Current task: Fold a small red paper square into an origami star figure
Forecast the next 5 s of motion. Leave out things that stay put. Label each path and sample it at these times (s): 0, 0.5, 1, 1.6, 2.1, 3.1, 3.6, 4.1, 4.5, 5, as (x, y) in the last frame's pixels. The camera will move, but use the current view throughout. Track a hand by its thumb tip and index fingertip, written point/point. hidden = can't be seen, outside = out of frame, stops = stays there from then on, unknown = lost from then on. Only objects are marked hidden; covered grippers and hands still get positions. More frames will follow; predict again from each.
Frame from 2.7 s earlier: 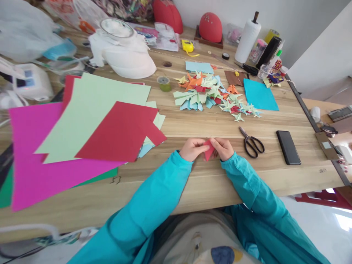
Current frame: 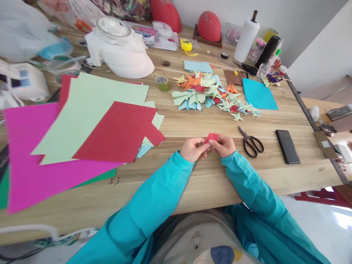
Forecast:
small red origami paper: (212, 138) (213, 138) (215, 136) (214, 136) (216, 139) (210, 140) (207, 144) (209, 142) (209, 145) (211, 146)
left hand: (214, 144)/(209, 149) (215, 143)/(205, 151) (213, 140)/(210, 147) (209, 136)/(210, 145) (216, 144)/(211, 150) (211, 141)/(210, 141) (207, 140)/(205, 137) (209, 141)/(207, 137) (209, 142)/(208, 139) (208, 143)/(209, 140)
right hand: (209, 140)/(210, 144) (211, 138)/(216, 146) (214, 135)/(221, 144) (217, 133)/(222, 142) (216, 134)/(216, 139) (214, 137)/(211, 136) (212, 140)/(210, 135) (213, 140)/(213, 136) (212, 141)/(212, 137) (214, 142)/(213, 140)

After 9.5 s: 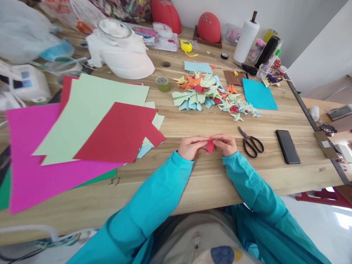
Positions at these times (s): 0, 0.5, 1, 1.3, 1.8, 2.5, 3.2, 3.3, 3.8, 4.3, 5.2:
small red origami paper: (210, 146) (211, 144) (210, 141) (211, 139) (210, 139) (210, 139) (213, 138) (213, 138) (211, 142) (209, 137) (210, 142)
left hand: (210, 142)/(209, 138) (208, 141)/(209, 138) (208, 140)/(207, 135) (211, 144)/(205, 137) (215, 152)/(212, 133) (215, 152)/(213, 131) (217, 153)/(214, 133) (215, 151)/(214, 133) (207, 143)/(211, 141) (209, 139)/(207, 135) (210, 142)/(203, 138)
right hand: (212, 141)/(210, 138) (215, 140)/(214, 138) (215, 141)/(213, 137) (215, 138)/(216, 133) (215, 139)/(215, 136) (214, 140)/(214, 136) (215, 135)/(217, 136) (215, 135)/(217, 136) (213, 137)/(214, 140) stops

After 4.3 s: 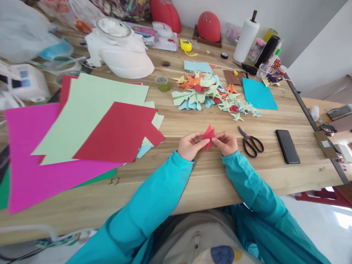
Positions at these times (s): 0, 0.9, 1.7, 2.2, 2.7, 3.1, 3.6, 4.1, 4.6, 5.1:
small red origami paper: (209, 136) (210, 142) (209, 141) (211, 143) (213, 147) (212, 146) (213, 149) (210, 143) (210, 141) (207, 142)
left hand: (209, 138)/(207, 135) (210, 141)/(203, 138) (211, 146)/(207, 145) (212, 148)/(207, 149) (214, 149)/(213, 150) (212, 149)/(212, 150) (214, 150)/(212, 149) (212, 146)/(209, 144) (210, 141)/(207, 139) (206, 138)/(205, 135)
right hand: (211, 139)/(215, 140) (210, 140)/(214, 141) (210, 142)/(211, 136) (209, 142)/(212, 134) (210, 142)/(215, 144) (210, 141)/(213, 143) (209, 141)/(211, 143) (209, 140)/(217, 147) (212, 137)/(214, 145) (212, 139)/(212, 138)

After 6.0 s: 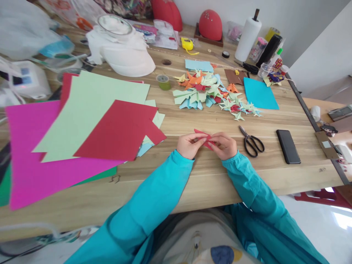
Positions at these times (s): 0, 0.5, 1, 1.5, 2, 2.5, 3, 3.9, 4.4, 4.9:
left hand: (208, 138)/(208, 136) (210, 141)/(211, 137) (212, 142)/(211, 139) (213, 144)/(211, 139) (211, 141)/(209, 137) (210, 140)/(209, 138) (212, 142)/(211, 139) (210, 139)/(209, 137) (211, 141)/(211, 138) (212, 141)/(210, 138)
right hand: (209, 144)/(207, 141) (211, 139)/(214, 140) (212, 139)/(216, 141) (212, 138)/(216, 144) (211, 140)/(214, 143) (212, 139)/(213, 142) stops

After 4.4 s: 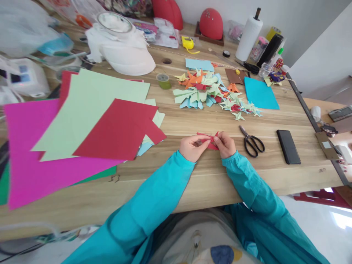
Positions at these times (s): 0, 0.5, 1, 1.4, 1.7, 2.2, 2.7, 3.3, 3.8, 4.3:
left hand: (211, 141)/(211, 138) (212, 141)/(210, 138) (212, 141)/(210, 139) (211, 141)/(209, 138) (211, 142)/(209, 138) (209, 140)/(209, 132) stops

